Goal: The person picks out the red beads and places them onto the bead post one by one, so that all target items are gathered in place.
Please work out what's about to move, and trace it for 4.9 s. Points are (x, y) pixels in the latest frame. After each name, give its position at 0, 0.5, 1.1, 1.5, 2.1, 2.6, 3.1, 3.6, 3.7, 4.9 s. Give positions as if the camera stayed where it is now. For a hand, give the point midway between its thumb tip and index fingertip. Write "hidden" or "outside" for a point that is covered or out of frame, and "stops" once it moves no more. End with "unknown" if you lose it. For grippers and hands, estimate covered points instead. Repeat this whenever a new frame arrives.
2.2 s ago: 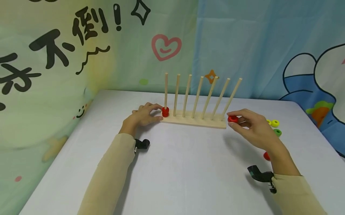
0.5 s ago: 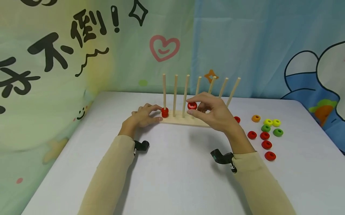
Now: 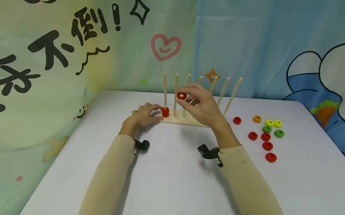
red bead: (182, 96) (172, 83) (167, 75) (164, 86) (166, 107) stops
right hand: (182, 98) (172, 84) (167, 77) (165, 73) (172, 86) (191, 99) (200, 107) (208, 113) (213, 115) (245, 129)

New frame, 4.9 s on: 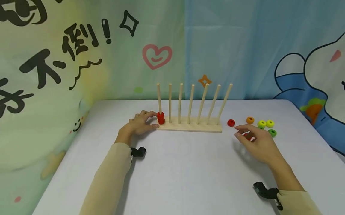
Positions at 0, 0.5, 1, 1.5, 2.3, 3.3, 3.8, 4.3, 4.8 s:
red bead: (263, 157) (263, 157) (263, 157) (263, 157) (265, 158) (259, 147) (244, 141) (237, 133) (228, 132)
right hand: (237, 131) (249, 131) (273, 131) (262, 139) (261, 155) (255, 147) (243, 140) (235, 132) (226, 132)

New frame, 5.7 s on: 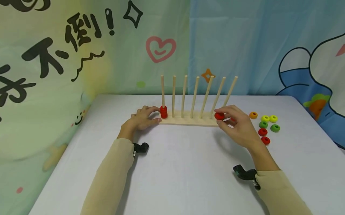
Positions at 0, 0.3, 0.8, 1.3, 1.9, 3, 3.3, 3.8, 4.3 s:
red bead: (219, 116) (216, 114) (206, 112) (198, 108) (184, 102) (170, 86) (168, 81) (164, 75) (163, 104)
right hand: (219, 117) (216, 115) (207, 113) (197, 109) (183, 104) (169, 89) (167, 83) (163, 76) (166, 82)

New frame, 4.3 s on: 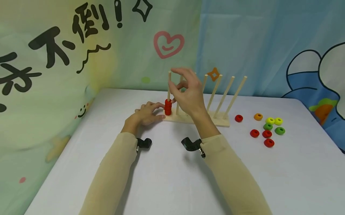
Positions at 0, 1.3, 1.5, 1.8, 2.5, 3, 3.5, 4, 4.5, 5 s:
right hand: (174, 79) (204, 109) (208, 112) (217, 114) (232, 121) (247, 123) (258, 129) (265, 137) (264, 145) (262, 142)

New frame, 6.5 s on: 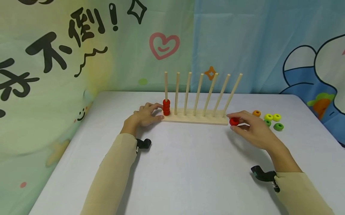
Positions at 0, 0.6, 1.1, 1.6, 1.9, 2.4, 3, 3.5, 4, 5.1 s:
red bead: (234, 121) (222, 119) (212, 117) (202, 112) (198, 111) (191, 105) (180, 94) (173, 86) (167, 73) (167, 98)
right hand: (232, 123) (221, 121) (210, 119) (201, 114) (197, 113) (191, 107) (179, 96) (172, 88) (164, 74) (164, 76)

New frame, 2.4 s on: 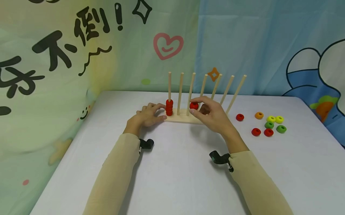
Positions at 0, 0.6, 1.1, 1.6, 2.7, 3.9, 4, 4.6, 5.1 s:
red bead: (194, 106) (183, 94) (177, 86) (171, 73) (170, 98) stops
right hand: (194, 108) (183, 97) (176, 88) (169, 74) (168, 76) (194, 103) (195, 104) (207, 109) (219, 113)

